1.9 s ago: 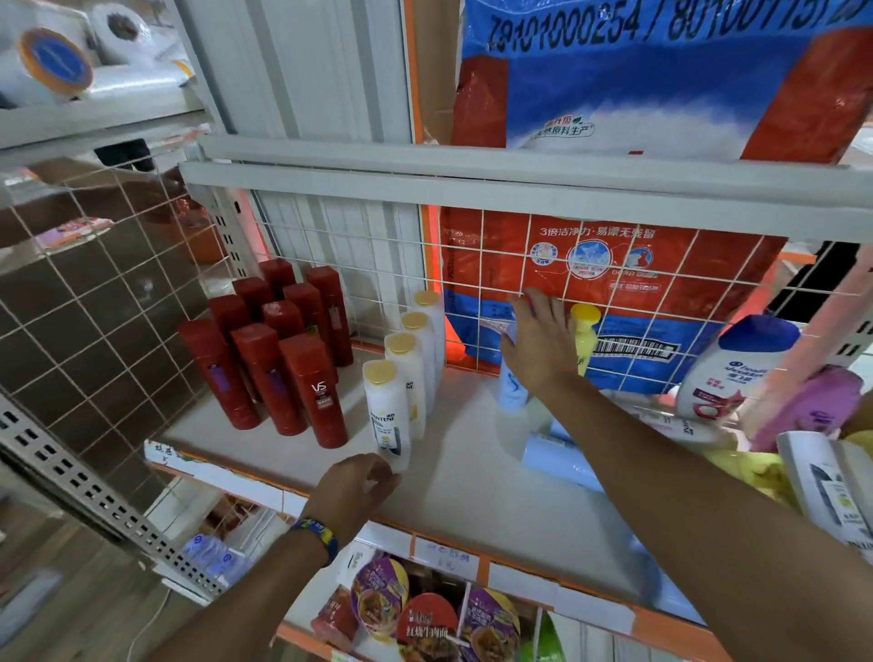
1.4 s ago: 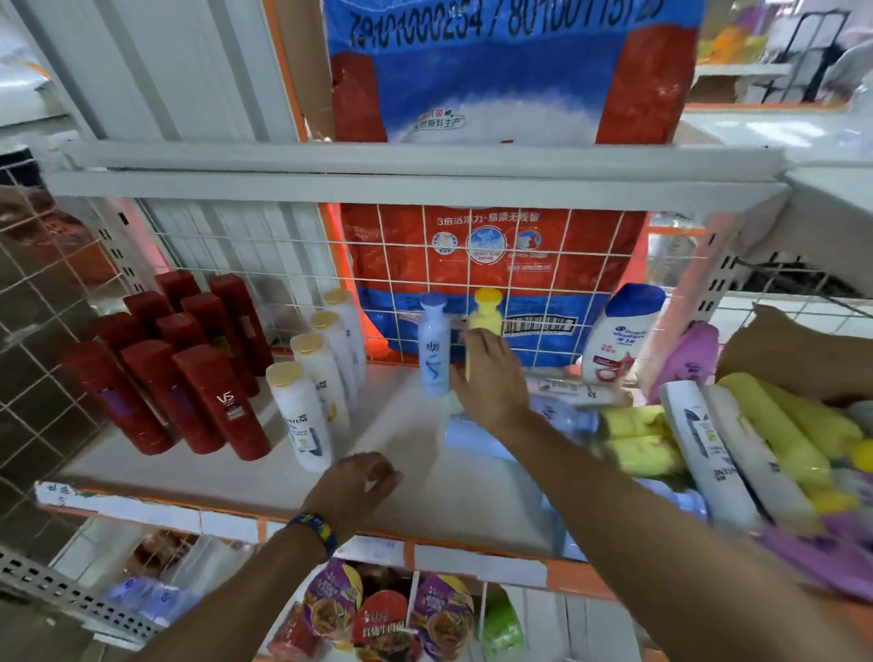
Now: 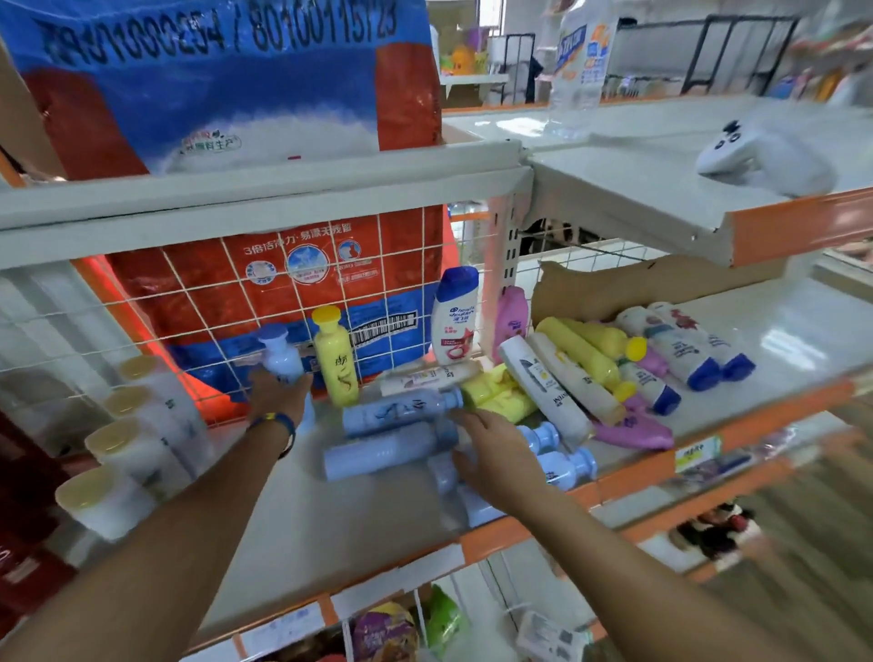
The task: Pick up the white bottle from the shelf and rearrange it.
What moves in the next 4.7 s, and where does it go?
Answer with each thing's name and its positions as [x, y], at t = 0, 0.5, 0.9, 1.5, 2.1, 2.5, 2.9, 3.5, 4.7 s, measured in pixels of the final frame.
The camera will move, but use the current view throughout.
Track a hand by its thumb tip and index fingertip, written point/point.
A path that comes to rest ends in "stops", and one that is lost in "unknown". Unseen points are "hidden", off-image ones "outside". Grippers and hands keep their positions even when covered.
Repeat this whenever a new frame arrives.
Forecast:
light blue shampoo bottle: [286, 371] [380, 384] [447, 409] [466, 402] [496, 390] [502, 388] [504, 390] [497, 393] [505, 400]
white Pantene bottle with yellow label: [576, 378] [576, 378] [576, 378] [576, 378] [576, 378] [576, 378] [576, 378] [565, 367] [503, 354]
left hand: [312, 378]/[277, 374] [376, 407]/[376, 354] [444, 436]/[477, 397] [479, 429]/[501, 394] [469, 411]/[519, 381] [495, 391]/[522, 372] [518, 387]/[529, 369] [509, 391]/[521, 372] [475, 382]/[489, 341]
right hand: [461, 449]/[454, 412] [470, 460]/[472, 432] [516, 469]/[522, 448] [576, 451]/[586, 422] [599, 432]/[605, 402] [601, 418]/[611, 396] [594, 404]/[603, 390] [582, 399]/[596, 384] [572, 390]/[585, 371]

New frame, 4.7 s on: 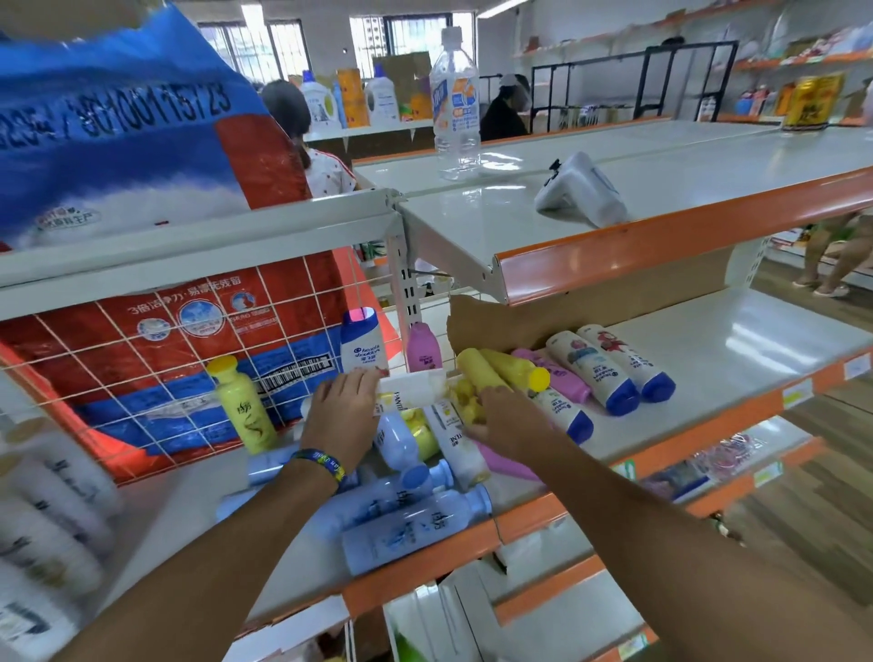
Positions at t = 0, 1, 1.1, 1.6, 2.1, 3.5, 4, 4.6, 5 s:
white Pantene bottle with yellow label: [398, 392] [335, 419] [327, 421] [233, 468] [141, 508] [97, 591] [78, 593] [77, 602] [89, 585]
white Pantene bottle with dark label: [456, 440] [415, 380] [395, 368] [309, 430] [233, 464] [146, 496] [129, 480] [128, 469] [127, 472]
left hand: [363, 424]/[376, 381] [346, 452]/[319, 431] [335, 458]/[308, 438] [249, 508]/[210, 497] [170, 527]/[115, 529] [107, 574]/[56, 563] [93, 575]/[45, 560] [87, 575]/[26, 563] [91, 550]/[48, 544]
right hand: [461, 425]/[480, 404] [425, 413]/[440, 389] [409, 404]/[424, 382] [333, 429]/[323, 396] [217, 459]/[220, 404] [124, 517]/[140, 476] [112, 498]/[123, 463] [117, 488]/[126, 453] [134, 492]/[149, 463]

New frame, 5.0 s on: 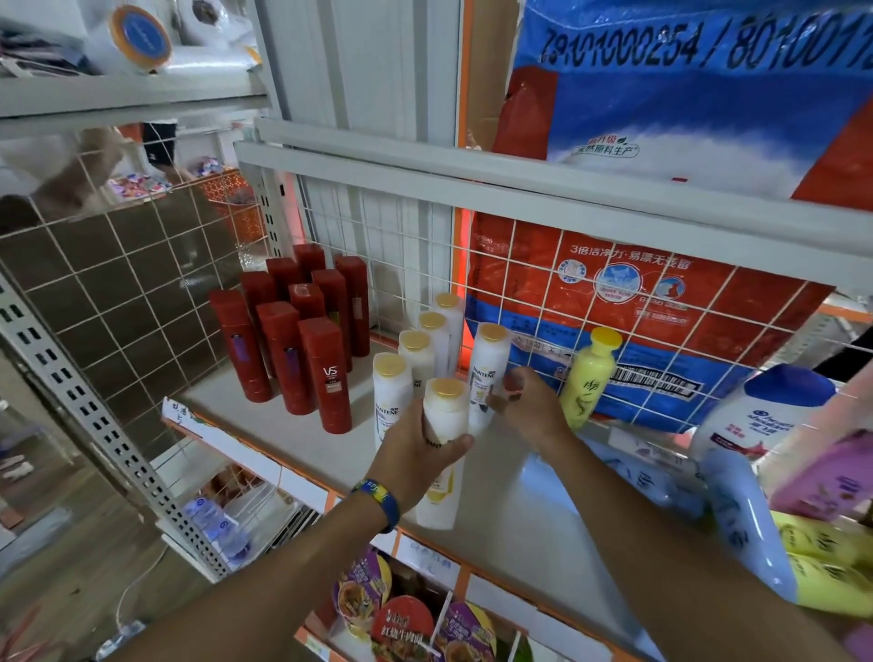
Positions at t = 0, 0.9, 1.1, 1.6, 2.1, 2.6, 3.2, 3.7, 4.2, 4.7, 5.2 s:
light blue shampoo bottle: [746, 521] [746, 521] [746, 521] [746, 521] [746, 521] [746, 521] [766, 507] [770, 521] [845, 571] [845, 576] [869, 609]
white Pantene bottle with yellow label: [442, 450] [468, 422] [468, 414] [465, 400] [465, 401] [472, 390] stops
white Pantene bottle with purple label: [652, 452] [652, 452] [652, 452] [652, 452] [652, 452] [652, 452] [652, 452] [682, 460] [699, 474] [711, 462] [688, 452]
left hand: [470, 436]/[450, 409] [491, 417]/[474, 389] [475, 417]/[464, 390] [460, 425]/[459, 402] [480, 439]/[480, 424] [590, 483]/[593, 462] [640, 470]/[640, 472] [658, 446]/[667, 448] [685, 478]/[685, 455] [697, 487]/[677, 445] [666, 464]/[655, 421]
right hand: [484, 397]/[500, 380] [450, 459]/[468, 429] [448, 447]/[467, 423] [470, 423]/[468, 419] [484, 431]/[502, 403] [626, 493]/[646, 474] [695, 541]/[713, 515] [750, 582]/[740, 522] [814, 625]/[831, 552] [836, 630]/[851, 555] [836, 614]/[827, 529]

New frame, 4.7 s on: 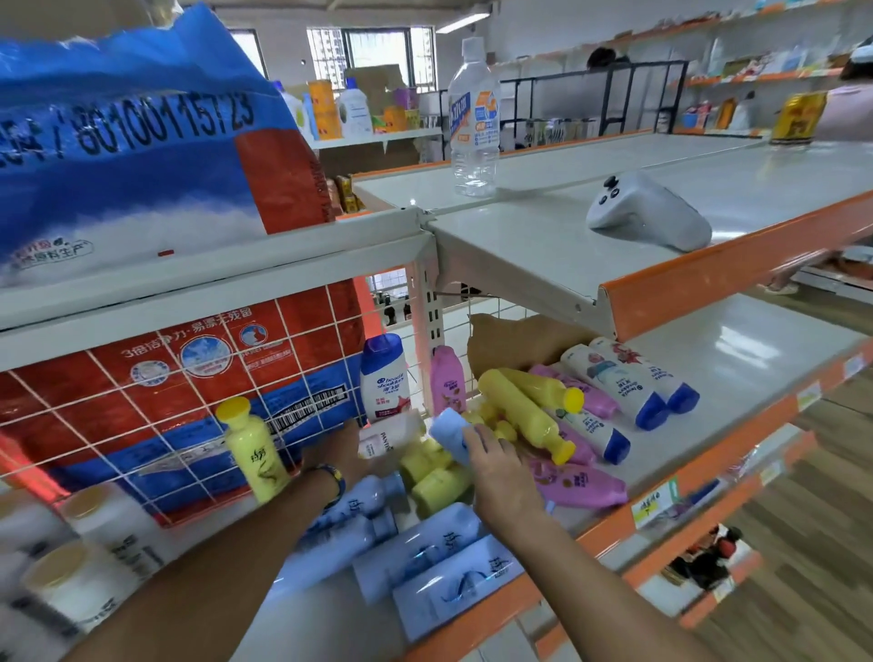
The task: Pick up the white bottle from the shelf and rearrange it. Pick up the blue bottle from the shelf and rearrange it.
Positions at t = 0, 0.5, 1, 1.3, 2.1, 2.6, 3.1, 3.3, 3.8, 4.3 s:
light blue shampoo bottle: [471, 450] [491, 456] [446, 443] [432, 456] [416, 467] stops
white Pantene bottle with purple label: [382, 437] [361, 446] [328, 475] [288, 529] [148, 641] outside outside outside outside outside
left hand: [387, 463]/[358, 442] [351, 469]/[326, 442] [344, 508]/[317, 482] [322, 557]/[286, 561] outside outside outside outside outside [273, 622]/[260, 595]
right hand: [489, 484]/[469, 433] [485, 474]/[452, 427] [434, 477]/[393, 443] [361, 500]/[357, 467] [120, 644]/[127, 577] outside/[4, 624] outside outside/[7, 620] outside/[34, 605] [313, 535]/[301, 505]

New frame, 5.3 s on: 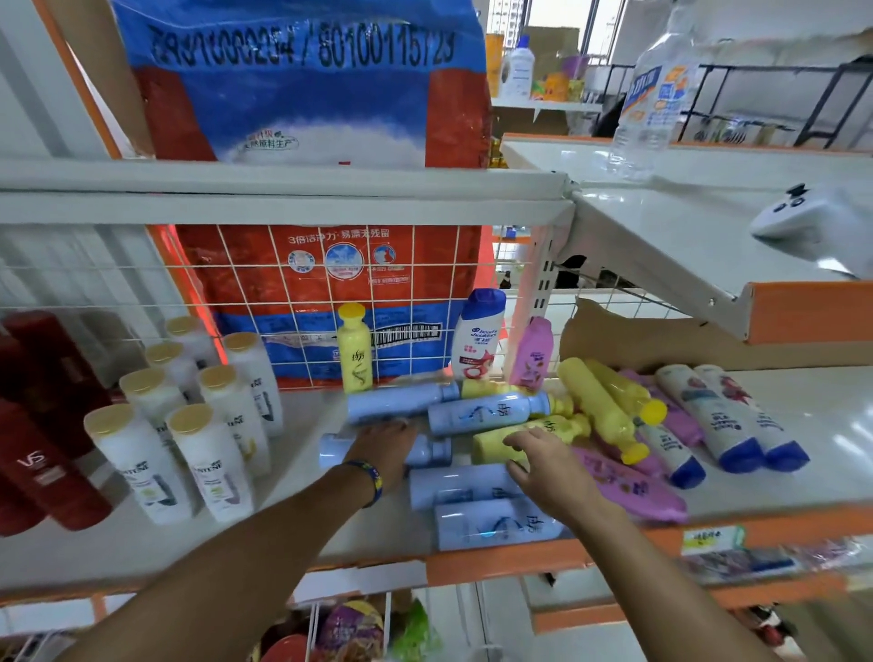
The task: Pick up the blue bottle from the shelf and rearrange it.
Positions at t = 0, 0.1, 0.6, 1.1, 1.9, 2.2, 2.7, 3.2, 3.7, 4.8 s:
light blue shampoo bottle: [484, 412] [484, 412] [484, 412] [483, 414] [477, 412] [464, 410] [405, 403] [393, 411] [390, 401] [355, 397]
light blue shampoo bottle: [383, 452] [383, 452] [398, 400] [355, 421] [333, 449] [333, 449] [329, 443] [326, 445] [318, 434] [301, 446]
left hand: [397, 456]/[409, 438] [400, 455]/[410, 442] [404, 417]/[395, 377] [374, 416]/[357, 385] [348, 451]/[320, 435] [348, 449]/[318, 432] [359, 435]/[334, 424] [344, 457]/[326, 422] [344, 449]/[315, 416] [325, 452]/[296, 421]
right hand: [508, 457]/[504, 435] [511, 459]/[508, 437] [506, 456]/[507, 431] [510, 429]/[510, 401] [488, 423]/[505, 402] [474, 421]/[492, 396] [410, 411]/[425, 379] [371, 402]/[402, 360] [380, 431]/[395, 396] [335, 433]/[350, 403]

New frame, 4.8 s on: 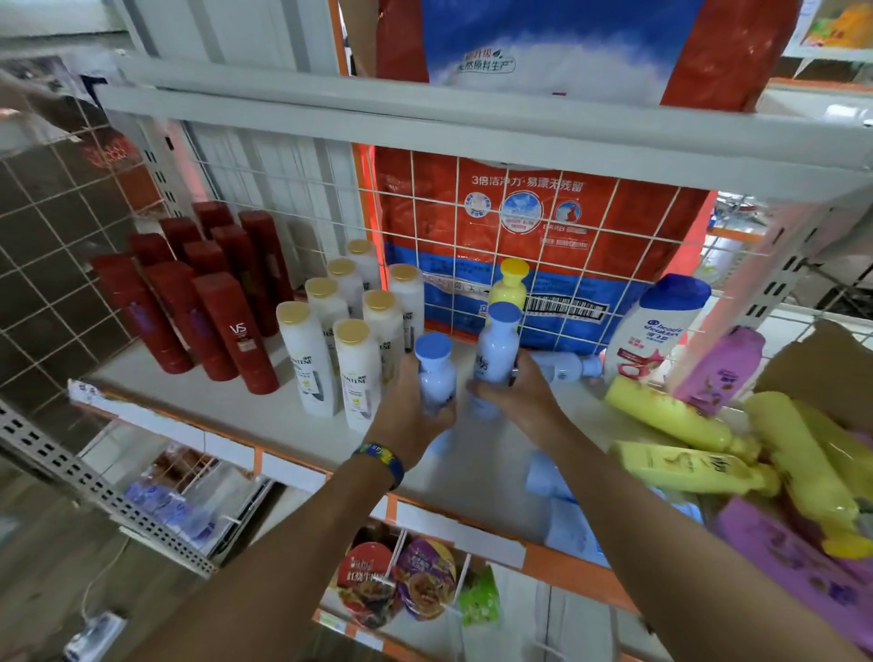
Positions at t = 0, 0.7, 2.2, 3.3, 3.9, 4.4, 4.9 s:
light blue shampoo bottle: [495, 358] [467, 331] [464, 316] stops
light blue shampoo bottle: [436, 388] [437, 384] [436, 384] [443, 359] [446, 337] [447, 339] [447, 350]
left hand: [455, 402]/[436, 363] [457, 399]/[434, 366] [456, 425]/[423, 390] [461, 396]/[431, 369] [458, 375]/[433, 358] [461, 378]/[432, 356] [471, 428]/[458, 407]
right hand: [467, 386]/[488, 362] [455, 361]/[468, 332] [457, 351]/[476, 330] [495, 370]/[504, 349] [506, 380]/[519, 347] [545, 389]/[557, 356] [569, 401]/[584, 368]

